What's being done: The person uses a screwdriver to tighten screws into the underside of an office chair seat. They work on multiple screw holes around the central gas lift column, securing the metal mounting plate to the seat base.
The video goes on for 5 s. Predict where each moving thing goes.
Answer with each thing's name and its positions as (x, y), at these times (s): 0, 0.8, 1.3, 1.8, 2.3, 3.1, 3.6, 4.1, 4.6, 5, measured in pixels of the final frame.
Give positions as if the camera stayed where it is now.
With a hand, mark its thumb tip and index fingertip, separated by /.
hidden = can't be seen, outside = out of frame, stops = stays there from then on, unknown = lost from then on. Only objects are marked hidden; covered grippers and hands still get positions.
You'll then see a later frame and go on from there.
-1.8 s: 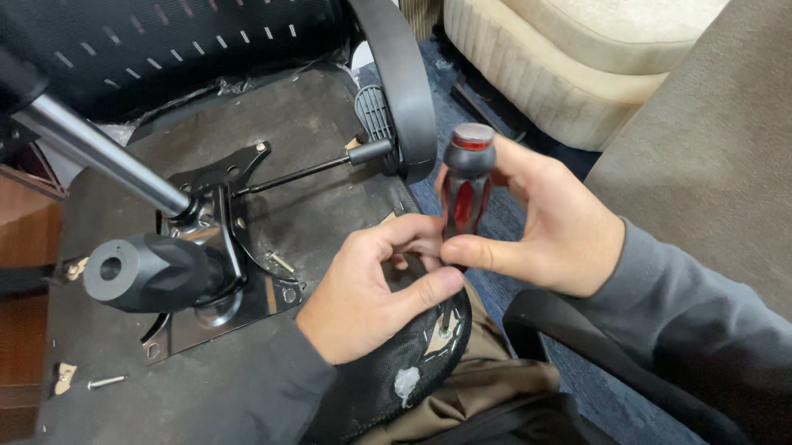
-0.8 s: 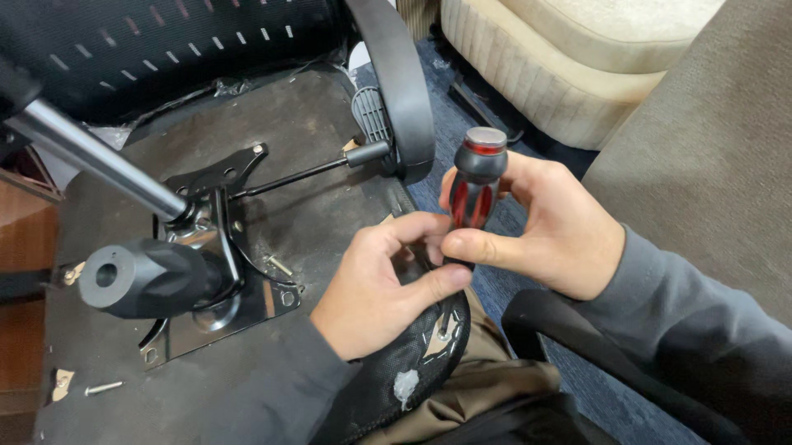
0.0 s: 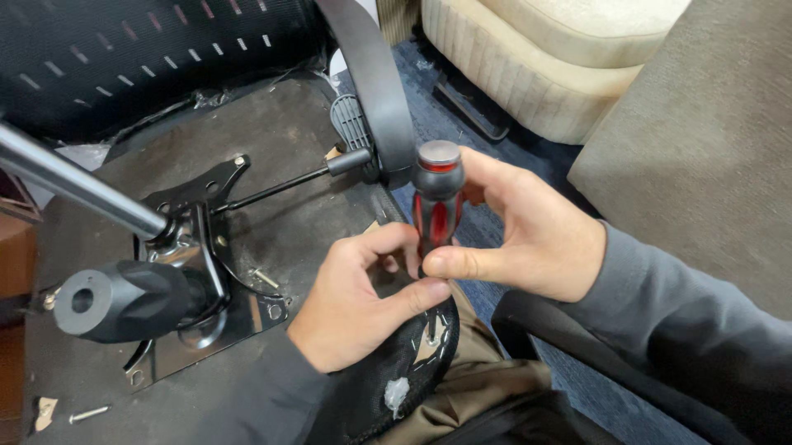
red and black screwdriver: (437, 225) (446, 218) (448, 226) (427, 222) (420, 219) (444, 217) (451, 221) (450, 238) (450, 233) (446, 232)
left hand: (443, 293)/(431, 268) (442, 288)/(434, 241) (446, 292)/(437, 262) (443, 278)/(434, 263) (428, 271)/(426, 267) (434, 279)/(445, 240) (440, 281)/(440, 261) (454, 292)/(436, 266) (448, 292)/(440, 258) (450, 293)/(450, 258)
right hand: (432, 268)/(406, 180) (424, 252)/(423, 202) (426, 266)/(415, 225) (441, 261)/(407, 192) (441, 243)/(409, 177) (435, 260)/(411, 190) (443, 261)/(419, 205) (430, 279)/(416, 216) (411, 273)/(406, 219) (416, 280)/(412, 217)

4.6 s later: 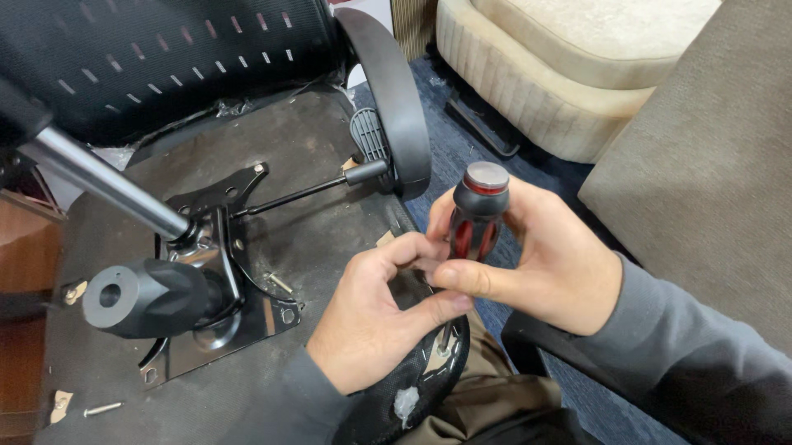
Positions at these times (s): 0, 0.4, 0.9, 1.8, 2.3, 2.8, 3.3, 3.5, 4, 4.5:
red and black screwdriver: (471, 244) (467, 243) (472, 238) (460, 245) (470, 260) (468, 255) (461, 247) (472, 257) (467, 254) (467, 243)
left hand: (468, 301)/(460, 268) (470, 302)/(469, 268) (457, 288)/(465, 260) (458, 309)/(456, 265) (469, 320)/(460, 281) (463, 315)/(457, 267) (448, 291)/(451, 260) (466, 312)/(452, 262) (461, 301)/(455, 266) (451, 283)/(459, 254)
right hand: (434, 281)/(430, 228) (437, 288)/(435, 227) (459, 283)/(439, 222) (462, 282)/(438, 217) (448, 302)/(439, 247) (463, 304)/(419, 233) (473, 283)/(445, 228) (448, 296)/(448, 236) (444, 296)/(435, 231) (473, 282)/(448, 217)

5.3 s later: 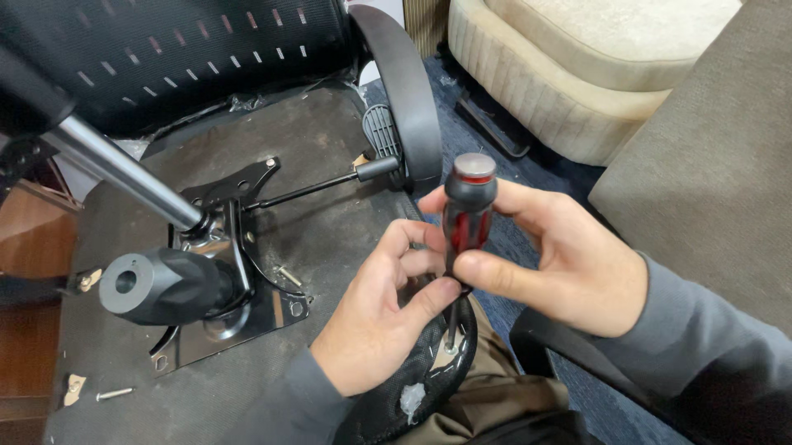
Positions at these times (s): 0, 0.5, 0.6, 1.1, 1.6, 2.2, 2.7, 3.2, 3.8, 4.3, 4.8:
red and black screwdriver: (465, 235) (472, 234) (469, 232) (469, 237) (472, 239) (479, 234) (477, 237) (466, 242) (459, 253) (461, 244) (458, 237)
left hand: (457, 283)/(450, 244) (449, 278)/(456, 246) (467, 296)/(462, 252) (471, 297)/(467, 247) (459, 291)/(469, 251) (456, 285)/(475, 257) (477, 305)/(462, 275) (458, 294)/(424, 289) (462, 317)/(457, 275) (456, 306)/(445, 246) (448, 291)/(433, 206)
right hand: (463, 271)/(436, 212) (472, 266)/(448, 209) (460, 267)/(445, 206) (446, 270)/(448, 203) (448, 277)/(434, 216) (487, 267)/(453, 198) (469, 281)/(452, 227) (475, 296)/(429, 234) (453, 307)/(431, 250) (455, 290)/(435, 218) (465, 283)/(432, 220)

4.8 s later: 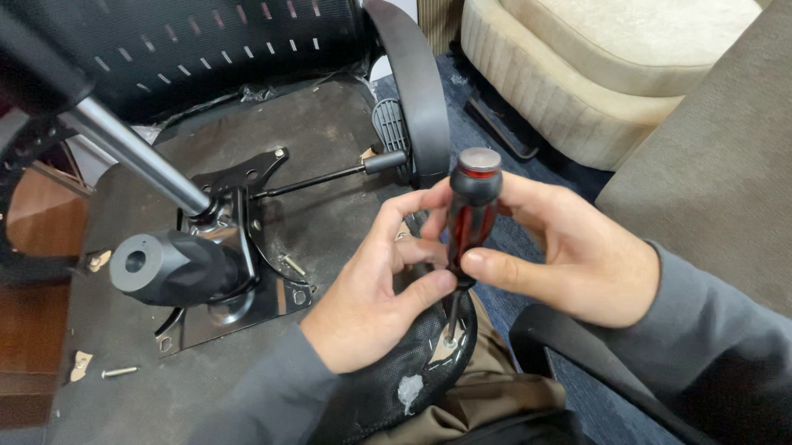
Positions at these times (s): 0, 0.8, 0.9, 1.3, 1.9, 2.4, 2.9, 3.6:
red and black screwdriver: (468, 229) (458, 228) (464, 230) (466, 230) (465, 230) (446, 227) (445, 230) (428, 242)
left hand: (456, 282)/(443, 198) (454, 289)/(437, 193) (474, 308)/(436, 188) (470, 297)/(436, 177) (455, 301)/(436, 204) (445, 284)/(427, 192) (461, 304)/(430, 191) (424, 300)/(402, 191)
right hand: (473, 273)/(443, 211) (465, 270)/(435, 195) (455, 278)/(438, 201) (453, 279)/(440, 217) (447, 274)/(432, 208) (450, 266)/(439, 198) (445, 270)/(420, 206) (422, 286)/(396, 225)

